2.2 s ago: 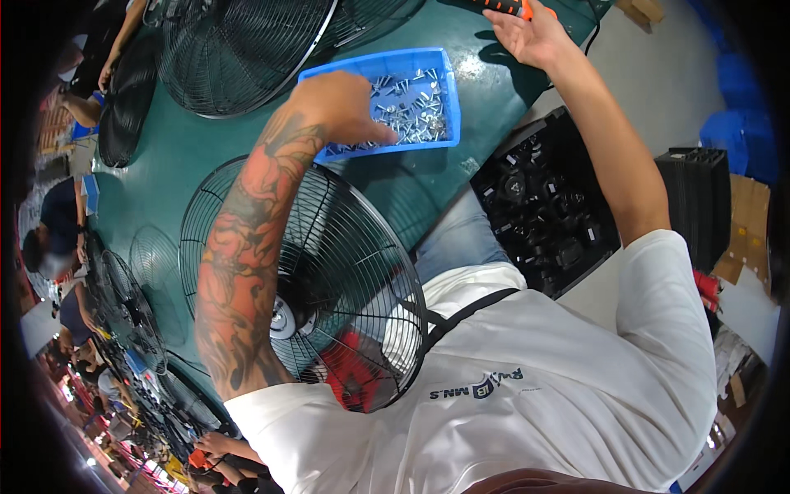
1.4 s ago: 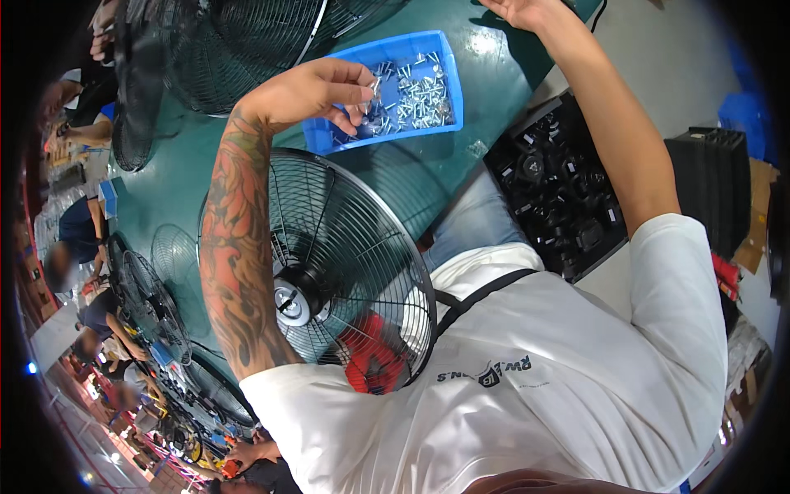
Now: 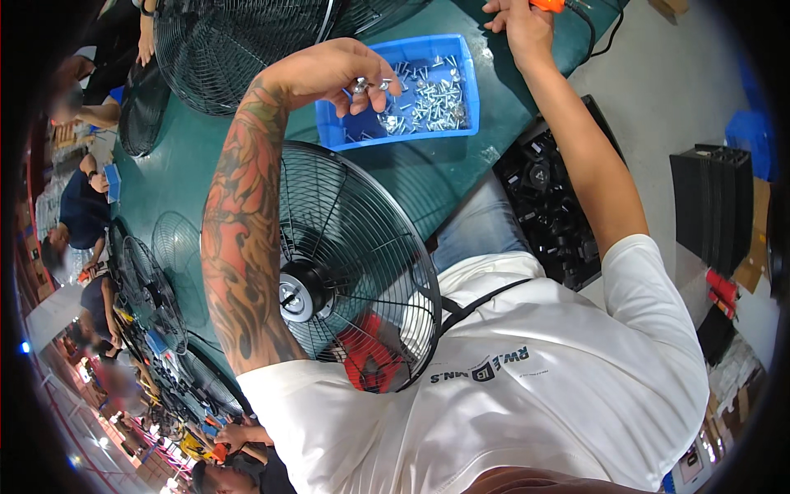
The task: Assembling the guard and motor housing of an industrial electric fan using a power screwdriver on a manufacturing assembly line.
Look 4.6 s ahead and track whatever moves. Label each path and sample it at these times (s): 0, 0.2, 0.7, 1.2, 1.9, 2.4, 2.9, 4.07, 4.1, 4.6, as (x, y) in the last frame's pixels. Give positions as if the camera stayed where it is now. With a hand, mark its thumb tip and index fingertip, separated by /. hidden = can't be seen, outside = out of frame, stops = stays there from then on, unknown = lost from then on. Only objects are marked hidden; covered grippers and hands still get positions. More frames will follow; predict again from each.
orange and black power screwdriver: (538, 4) (538, 1) outside (628, 5) (378, 356) (336, 369) (276, 384) (198, 317) (197, 315) (187, 320)
black wire fan guard with motor: (316, 272) (316, 272) (316, 272) (316, 272) (316, 272) (316, 272) (316, 272) (340, 258) (340, 256) (322, 271)
handful of silver screws: (368, 86) (370, 86) (369, 87) (356, 187) (348, 318) (346, 322) hidden (260, 359) stops
left hand: (385, 72)/(392, 94) (383, 74)/(396, 92) (389, 78)/(416, 79) (331, 184)/(319, 216) (360, 324)/(343, 319) (353, 325)/(340, 323) (339, 319)/(315, 308) (259, 344)/(255, 336) stops
right hand: outside outside outside (694, 16)/outside outside/(258, 453) outside/(226, 445) outside/(183, 410) (171, 324)/(175, 307) (175, 322)/(180, 305) (165, 348)/(183, 296)

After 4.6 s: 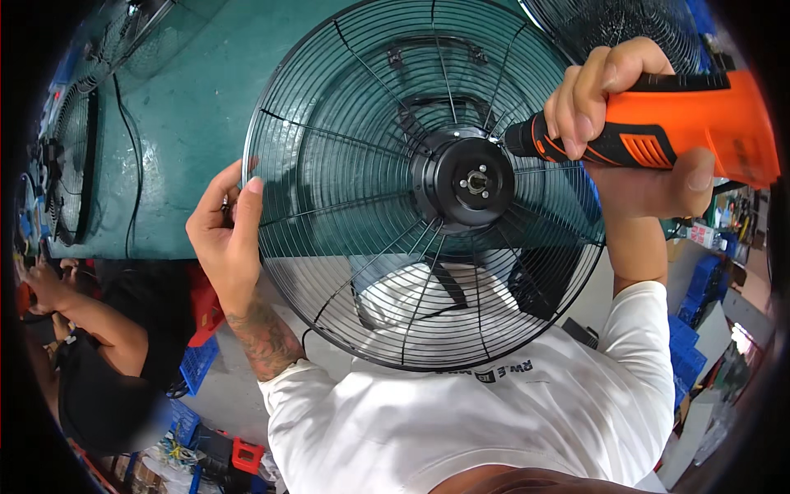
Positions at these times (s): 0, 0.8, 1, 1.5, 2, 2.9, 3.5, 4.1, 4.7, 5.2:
orange and black power screwdriver: (642, 126) (644, 138) (676, 139) (670, 293) (645, 345) (561, 77) (526, 119) (547, 119) (543, 116) (625, 110)
handful of silver screws: (227, 207) (227, 197) (277, 211) (452, 259) (485, 291) hidden hidden hidden hidden hidden
left hand: (255, 178)/(250, 159) (254, 174)/(252, 154) (222, 180)/(219, 148) (468, 270)/(450, 257) (499, 308)/(464, 295) (191, 205)/(196, 177) (258, 185)/(249, 151) (260, 181)/(253, 147) (259, 177)/(255, 144) (199, 222)/(204, 180)
right hand: (720, 176)/(597, 67) (737, 242)/(638, 96) unknown

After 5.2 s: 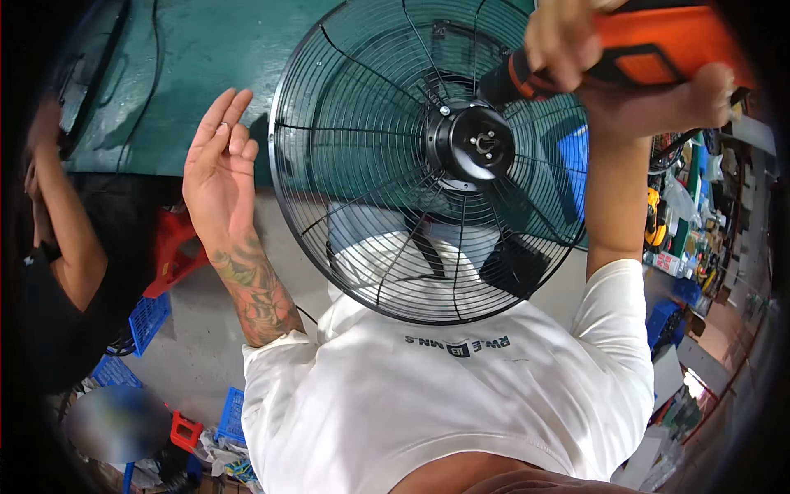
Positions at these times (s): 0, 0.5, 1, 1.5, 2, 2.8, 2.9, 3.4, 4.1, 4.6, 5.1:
orange and black power screwdriver: (617, 56) (672, 218) (636, 274) (629, 271) (613, 268) (559, 197) (552, 193) (570, 199) (613, 217) (674, 236) (626, 295)
handful of silver screws: hidden hidden (495, 236) (485, 231) hidden hidden hidden (192, 151) (318, 124) (348, 50) (496, 243)
left hand: (218, 118)/(231, 88) (451, 179)/(463, 162) (494, 244)/(499, 229) (485, 240)/(490, 227) (445, 221)/(457, 193) (186, 115)/(196, 79) (181, 122)/(197, 89) (173, 149)/(169, 124) (317, 120)/(353, 61) outside (500, 252)/(500, 240)
right hand: (744, 118)/(615, 5) (750, 283)/(753, 220) (701, 341)/(716, 296) (691, 361)/(709, 303) (712, 337)/(697, 261) (639, 314)/(532, 167) (639, 300)/(529, 159) (651, 304)/(538, 173) (676, 285)/(598, 153) (717, 336)/(739, 256) (685, 367)/(699, 319)

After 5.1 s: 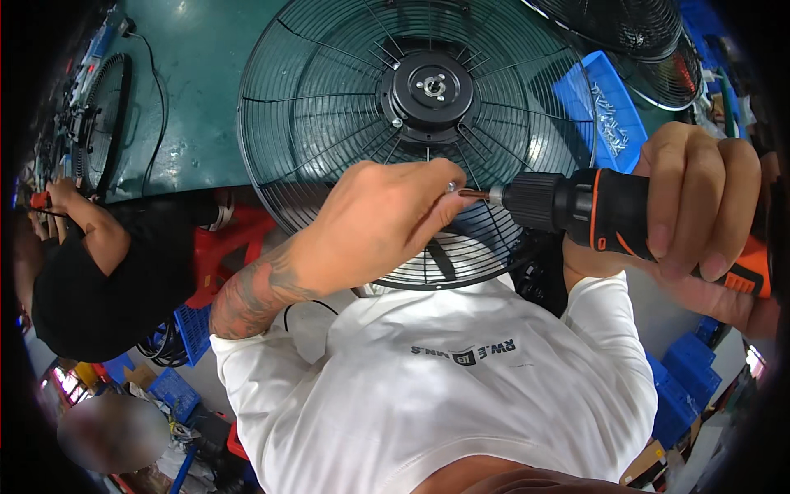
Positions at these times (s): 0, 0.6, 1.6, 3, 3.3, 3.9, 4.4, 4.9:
orange and black power screwdriver: (636, 220) (624, 217) (538, 60) outside outside outside outside outside
black wire fan guard with motor: (423, 101) (423, 101) (423, 101) (421, 104) (413, 113) (407, 115) (399, 114) (383, 107)
left hand: (458, 197)/(458, 183) (473, 218)/(450, 201) (200, 92)/(240, 51) (243, 82)/(246, 89) (235, 86)/(249, 88) (232, 87)/(247, 88) (232, 86)/(248, 88) (221, 86)/(240, 88)
right hand: (749, 332)/(757, 230) (749, 298)/(740, 199) (685, 159)/(529, 21) outside outside outside outside outside

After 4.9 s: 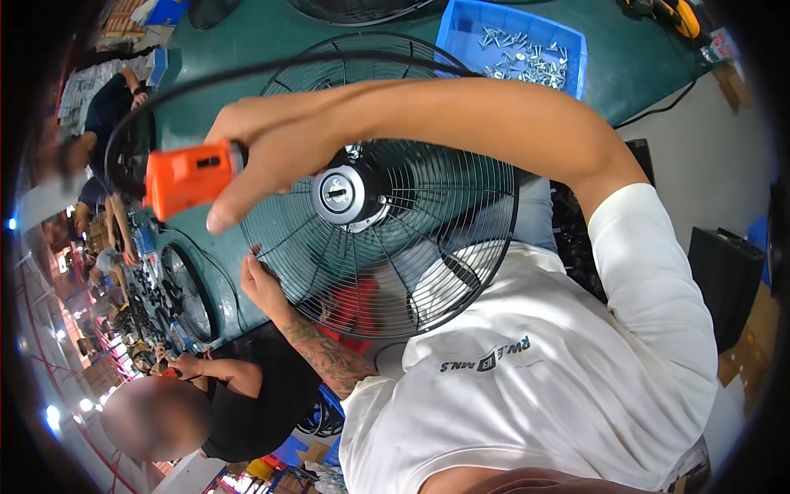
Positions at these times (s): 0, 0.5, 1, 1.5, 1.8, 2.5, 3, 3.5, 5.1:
orange and black power screwdriver: (216, 170) outside (659, 59) (619, 39) (619, 55) stops
black wire fan guard with motor: (360, 191) (364, 192) (364, 192) (384, 183) (391, 175) (262, 187) (163, 178) hidden hidden
left hand: (247, 257)/(261, 248) (266, 192)/(265, 186) (439, 12)/outside (275, 279)/(262, 268) (321, 296)/(318, 261) (258, 303)/(254, 271) (176, 198)/(182, 188) (399, 185)/(392, 148) (469, 204)/(472, 163)

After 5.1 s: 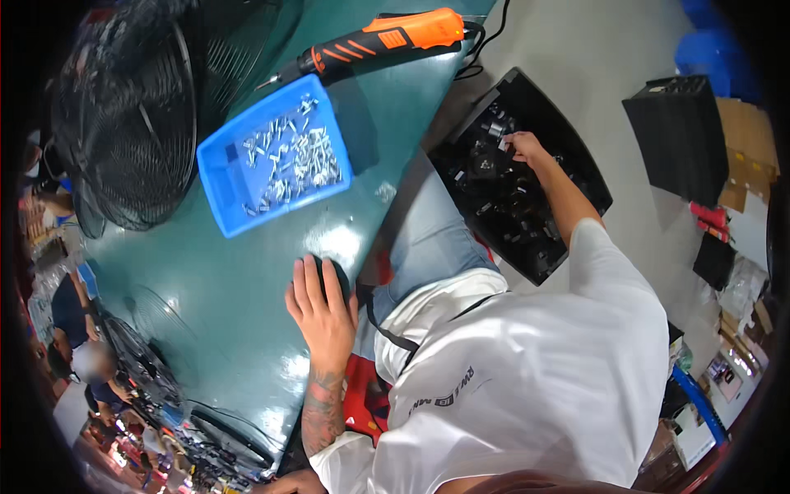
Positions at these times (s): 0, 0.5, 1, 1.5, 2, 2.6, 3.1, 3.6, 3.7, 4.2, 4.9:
black motor housing with handle: (496, 138) (313, 420) (252, 381) (246, 373) (246, 371) (233, 366) (231, 369) (234, 367) (233, 368) (233, 373) (222, 416)
black wire fan guard: (123, 111) (123, 111) (123, 111) (123, 111) (123, 111) (123, 111) (123, 111) (101, 163) (99, 163) (71, 312) (176, 417)
left hand: (351, 291)/(323, 263) (389, 367)/(288, 359) (319, 342)/(265, 359) (313, 339)/(258, 349) (313, 339)/(257, 347) (304, 333)/(248, 349) (299, 331)/(245, 344) (300, 330)/(248, 341) (299, 331)/(247, 343) (296, 331)/(244, 345) (243, 458)/(219, 427)
right hand: (502, 131)/(505, 136) (321, 391)/(332, 350) (219, 332)/(224, 315) (292, 372)/(229, 329) (291, 362)/(235, 332) (204, 266)/(188, 225) (119, 91)/(143, 64) (106, 112)/(136, 52) (101, 117)/(132, 54) (101, 313)/(89, 291) (207, 433)/(116, 355)

